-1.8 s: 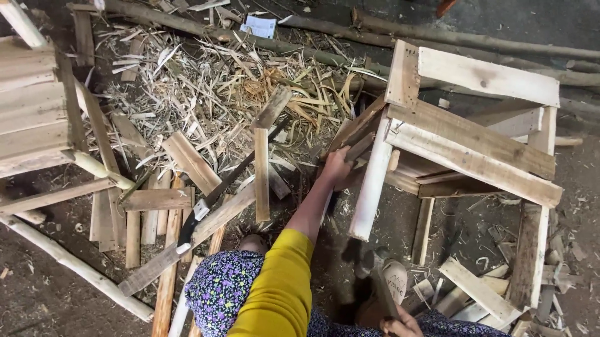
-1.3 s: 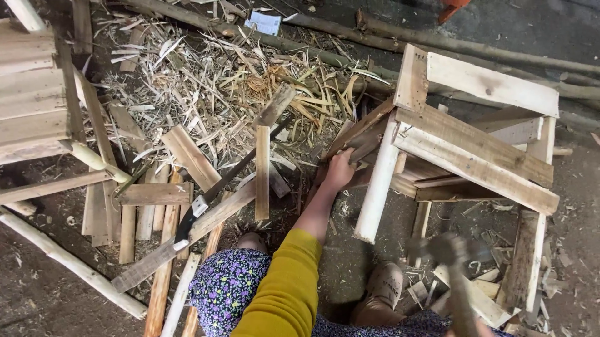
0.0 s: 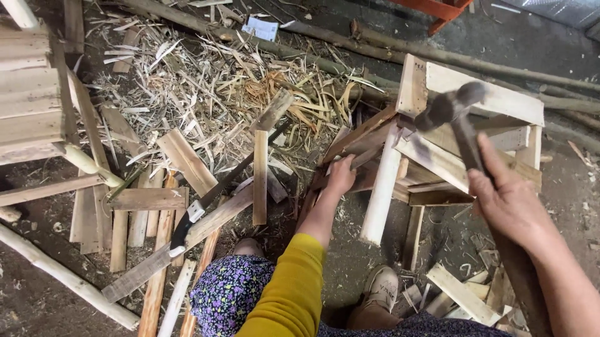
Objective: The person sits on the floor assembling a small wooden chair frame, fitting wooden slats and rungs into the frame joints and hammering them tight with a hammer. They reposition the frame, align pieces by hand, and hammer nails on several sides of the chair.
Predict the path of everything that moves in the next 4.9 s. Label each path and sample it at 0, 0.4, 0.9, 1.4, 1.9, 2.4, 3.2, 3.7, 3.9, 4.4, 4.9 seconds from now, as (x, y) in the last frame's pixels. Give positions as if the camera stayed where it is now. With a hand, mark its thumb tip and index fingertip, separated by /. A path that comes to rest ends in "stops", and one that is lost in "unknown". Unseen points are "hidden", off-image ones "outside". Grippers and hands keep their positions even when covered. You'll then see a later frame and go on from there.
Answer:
hammer with wooden handle: (483, 178) (486, 203) (510, 263) (520, 265) (504, 263) (512, 232) (506, 199) (494, 241) (494, 239) (504, 243) (507, 241)
unfinished wooden chair frame: (459, 150) (459, 150) (459, 150) (462, 160) (459, 160) (459, 154) (463, 152) (463, 158) (488, 164) (475, 158) (456, 155)
left hand: (350, 171)/(353, 155) (352, 172)/(353, 155) (349, 135)/(348, 123) (450, 185)/(461, 157) (450, 181)/(454, 149) (458, 181)/(454, 146) (456, 174)/(452, 153) (452, 173)/(448, 139) (451, 153)/(434, 163) (415, 132)/(415, 121) (405, 129)/(405, 127)
right hand: (472, 172)/(476, 130) (477, 197)/(494, 166) (510, 265)/(508, 244) (519, 276)/(516, 255) (501, 274)/(498, 254) (506, 230)/(508, 200) (497, 190)/(514, 150) (499, 221)/(510, 198) (502, 220)/(512, 199) (512, 219)/(518, 197) (514, 222)/(522, 198)

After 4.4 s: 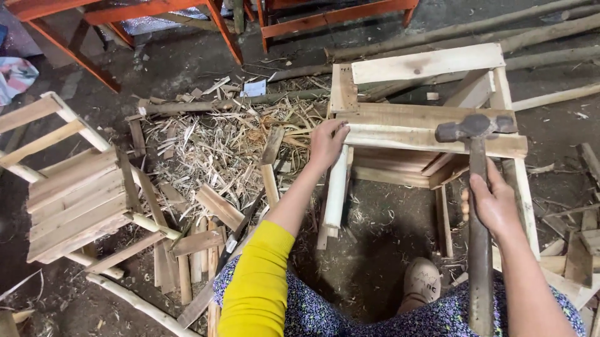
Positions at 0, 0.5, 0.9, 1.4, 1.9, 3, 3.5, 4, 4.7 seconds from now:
hammer with wooden handle: (479, 206) (477, 203) (475, 203) (472, 203) (469, 205) stops
right hand: (475, 179)/(480, 154) (473, 181)/(481, 154) (471, 180)/(483, 156) (468, 180)/(478, 155) (465, 184)/(475, 160) stops

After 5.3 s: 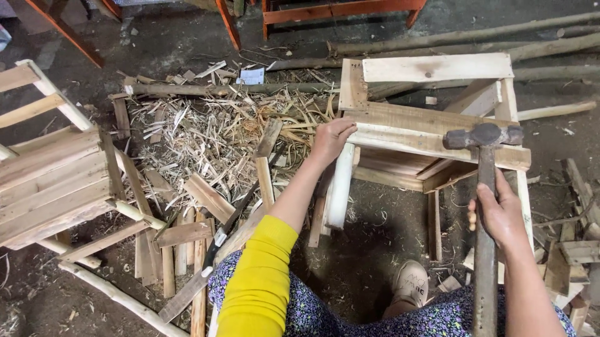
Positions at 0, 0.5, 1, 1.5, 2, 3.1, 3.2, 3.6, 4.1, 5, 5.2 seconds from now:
hammer with wooden handle: (486, 211) (424, 185) (402, 177) (401, 180) (404, 182) (404, 180) (401, 182) (397, 183) (399, 182) (403, 180) (417, 159)
left hand: (353, 128)/(358, 123) (358, 130)/(360, 128) (361, 131)/(361, 126) (360, 130)/(361, 126) (362, 130)/(363, 125) (365, 144)/(356, 121) stops
right hand: (483, 187)/(488, 165) (395, 165)/(407, 125) (381, 161)/(387, 122) (381, 172)/(387, 136) (388, 166)/(393, 129) (379, 164)/(387, 126) (383, 167)/(387, 133) (383, 168)/(392, 130) (388, 168)/(394, 128) (381, 167)/(386, 129) (406, 151)/(423, 105)

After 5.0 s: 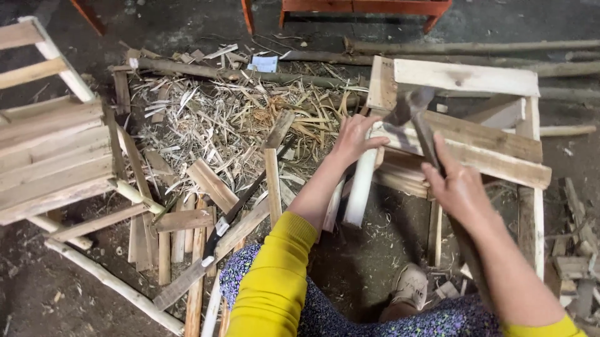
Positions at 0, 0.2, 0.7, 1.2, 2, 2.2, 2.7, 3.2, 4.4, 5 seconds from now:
hammer with wooden handle: (441, 183) (460, 162) (450, 168) (452, 167) (428, 185) (447, 178) (462, 198) (467, 198) (455, 202) (453, 203)
unfinished wooden chair frame: (456, 143) (454, 141) (451, 141) (450, 140) (458, 142) (457, 143) (457, 134) (477, 129) (448, 139) (451, 135)
left hand: (387, 144)/(379, 120) (386, 142)/(379, 119) (384, 140)/(379, 117) (384, 139)/(379, 115) (374, 125)/(383, 112) (371, 126)/(379, 113) (373, 118)/(372, 116) (370, 115)/(370, 113) (382, 131)/(367, 106) (378, 118)/(376, 119)
right hand: (419, 168)/(427, 130) (449, 154)/(475, 109) (440, 158)/(468, 119) (443, 157)/(469, 113) (411, 170)/(419, 135) (434, 165)/(452, 123) (453, 183)/(468, 159) (457, 180)/(472, 154) (439, 186)/(457, 157) (441, 187)/(458, 159)

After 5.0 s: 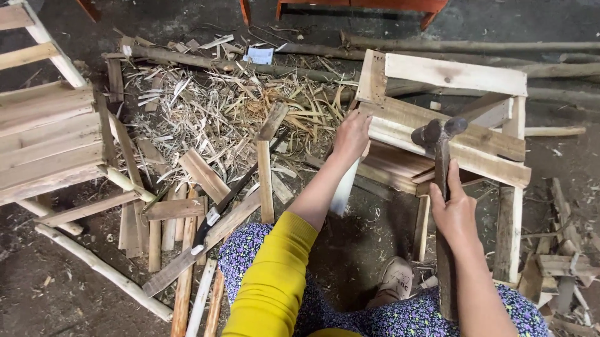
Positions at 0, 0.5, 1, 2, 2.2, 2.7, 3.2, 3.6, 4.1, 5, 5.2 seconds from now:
hammer with wooden handle: (442, 206) (445, 208) (452, 199) (418, 165) (410, 170) (421, 168) (413, 168) (409, 175) (403, 176) (434, 150) (402, 170)
left hand: (372, 118)/(370, 119) (371, 121)/(372, 114) (385, 142)/(374, 114) (382, 139)/(374, 116) (382, 139)/(372, 113) (381, 142)/(373, 116) (377, 140)/(368, 109) (372, 141)/(368, 112) (377, 140)/(369, 114) stops
right hand: (431, 190)/(449, 162) (433, 190)/(451, 162) (435, 187)/(448, 156) (400, 156)/(416, 118) (392, 161)/(400, 129) (403, 157)/(414, 120) (403, 160)/(410, 124) (400, 170)/(409, 134) (393, 170)/(399, 140) (420, 154)/(435, 115) (387, 164)/(394, 132)

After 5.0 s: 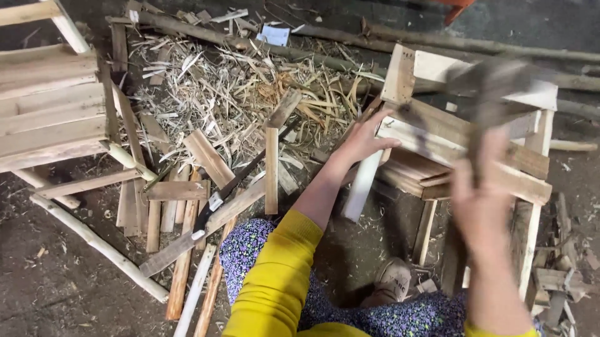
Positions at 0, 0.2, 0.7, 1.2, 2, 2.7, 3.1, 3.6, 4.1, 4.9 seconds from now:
hammer with wooden handle: (480, 164) (435, 179) (433, 181) (451, 202) (426, 191) (448, 197) (435, 189) (468, 198) (459, 209) (459, 160)
unfinished wooden chair frame: (464, 143) (464, 147) (460, 148) (463, 147) (463, 148) (469, 149) (470, 152) (449, 151) (451, 149) (454, 144)
left hand: (401, 145)/(393, 112) (403, 146)/(393, 113) (389, 147)/(390, 112) (371, 127)/(374, 122) (382, 128)/(375, 127) (391, 141)/(381, 118) (394, 144)/(383, 118) (417, 175)/(432, 144) (420, 165)/(425, 136) (442, 169)/(433, 129)
right hand: (459, 164)/(493, 127) (419, 170)/(431, 137) (424, 174)/(439, 140) (440, 194)/(465, 158) (412, 174)/(424, 140) (427, 184)/(444, 148) (422, 175)/(432, 142) (458, 180)/(483, 148) (442, 196)/(466, 163) (452, 157)/(474, 112)

